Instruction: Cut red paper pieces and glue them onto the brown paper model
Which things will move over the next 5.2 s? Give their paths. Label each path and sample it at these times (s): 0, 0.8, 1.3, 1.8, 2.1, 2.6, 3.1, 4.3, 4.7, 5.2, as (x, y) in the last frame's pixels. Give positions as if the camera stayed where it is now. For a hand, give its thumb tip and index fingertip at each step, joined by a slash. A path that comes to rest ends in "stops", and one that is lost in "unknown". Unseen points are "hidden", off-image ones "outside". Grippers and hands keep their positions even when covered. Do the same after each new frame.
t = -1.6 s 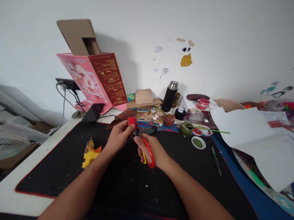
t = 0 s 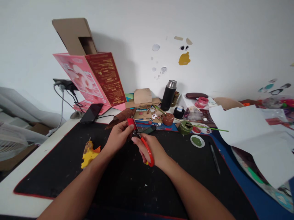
scissors with red and yellow handles: (142, 141) (142, 141) (144, 138) (151, 131) (148, 134) (141, 140) (140, 141) (141, 142) (141, 142) (142, 140)
red corrugated paper piece: (130, 122) (131, 122) (129, 118) (123, 114) (123, 114) (123, 114) (123, 114) (126, 116) stops
left hand: (136, 124)/(135, 129) (137, 124)/(135, 129) (134, 120)/(131, 129) (127, 116)/(127, 122) (129, 117)/(127, 122) (127, 116)/(126, 124) (127, 117)/(125, 125) (132, 119)/(129, 128) stops
right hand: (130, 138)/(135, 146) (130, 138)/(137, 145) (136, 132)/(137, 140) (145, 124)/(140, 130) (142, 130)/(137, 130) (131, 146)/(131, 134) (132, 149)/(130, 134) (129, 141)/(133, 144) (130, 140)/(134, 145) (133, 137)/(135, 143)

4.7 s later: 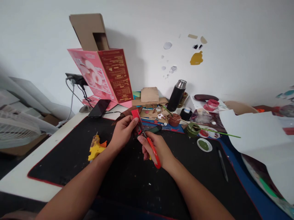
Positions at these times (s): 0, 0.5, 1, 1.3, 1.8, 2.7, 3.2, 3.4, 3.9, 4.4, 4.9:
scissors with red and yellow handles: (147, 140) (148, 139) (148, 139) (148, 139) (147, 140) (148, 139) (154, 136) stops
red corrugated paper piece: (136, 114) (136, 114) (136, 114) (136, 114) (136, 115) (134, 113) (130, 111) (130, 111) (129, 111) (130, 112) (131, 112)
left hand: (141, 118)/(137, 126) (141, 118)/(137, 126) (141, 118)/(138, 126) (141, 118)/(137, 126) (141, 118)/(138, 126) (138, 116)/(136, 125) (133, 114)/(132, 121) (133, 114)/(132, 121) (132, 113)/(132, 122) (134, 113)/(134, 121) (135, 114)/(134, 122)
right hand: (136, 138)/(139, 143) (139, 135)/(141, 141) (139, 136)/(141, 143) (138, 136)/(141, 143) (137, 137)/(141, 144) (137, 136)/(139, 141) (144, 129)/(145, 135) stops

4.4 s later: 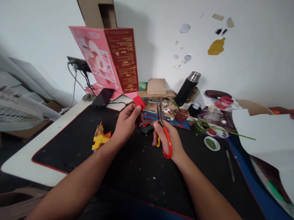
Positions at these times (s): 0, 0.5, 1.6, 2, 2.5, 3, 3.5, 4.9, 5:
scissors with red and yellow handles: (163, 130) (162, 130) (156, 133) stops
red corrugated paper piece: (139, 103) (140, 103) (143, 105) (144, 105) (145, 106) stops
left hand: (144, 105)/(142, 113) (144, 106)/(142, 114) (148, 109)/(144, 117) (148, 110)/(144, 118) (150, 111)/(145, 119) (151, 112)/(146, 120) stops
right hand: (154, 122)/(152, 128) (153, 124)/(152, 128) (145, 131)/(146, 134) (144, 131)/(149, 137) (144, 131)/(148, 137) (144, 131)/(149, 137) (146, 130)/(148, 136) (145, 130)/(145, 134) (145, 130)/(145, 134)

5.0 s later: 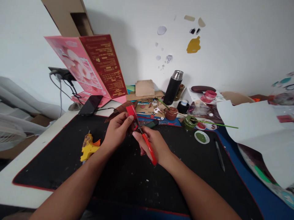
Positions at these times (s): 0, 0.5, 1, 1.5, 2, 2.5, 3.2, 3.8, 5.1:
red corrugated paper piece: (130, 111) (130, 111) (130, 111) (130, 111) (130, 111) (129, 111) (129, 112) (129, 112) (135, 117)
left hand: (136, 116)/(133, 123) (136, 115)/(134, 123) (136, 116)/(134, 123) (135, 116)/(133, 123) (136, 116)/(133, 123) (135, 116)/(133, 123) (133, 116)/(131, 123) (134, 117)/(131, 123) (142, 121)/(141, 125)
right hand: (132, 134)/(134, 138) (132, 134)/(135, 138) (131, 134)/(135, 138) (131, 135)/(136, 138) (132, 135)/(137, 140) (131, 136)/(135, 139) (123, 152)/(134, 140) (123, 152)/(132, 139) (134, 130)/(137, 138)

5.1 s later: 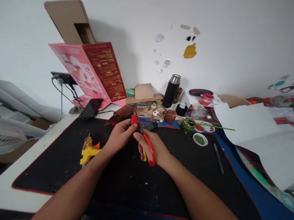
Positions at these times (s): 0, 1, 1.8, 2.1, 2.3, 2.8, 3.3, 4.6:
scissors with red and yellow handles: (144, 138) (144, 138) (145, 135) (137, 141) (130, 145) (132, 147) (150, 133) (143, 136)
red corrugated paper piece: (135, 120) (134, 120) (124, 96) (150, 118) (165, 127) (175, 124) stops
left hand: (141, 123)/(140, 127) (142, 124)/(140, 127) (132, 101)/(125, 111) (157, 125)/(147, 126) (172, 133)/(161, 136) (170, 127)/(166, 129) (125, 121)/(125, 122) (132, 129)/(132, 129)

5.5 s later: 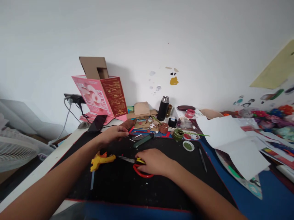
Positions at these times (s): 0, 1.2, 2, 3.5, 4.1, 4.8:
small red paper strip: hidden (136, 133) (130, 125) stops
left hand: (131, 134)/(127, 136) (126, 124)/(124, 128) (124, 124)/(125, 122) (123, 124)/(124, 122) (127, 128)/(126, 122) (126, 126)/(126, 126)
right hand: (138, 168)/(137, 160) (136, 130)/(138, 135) (128, 123)/(133, 128) (129, 125)/(130, 127) stops

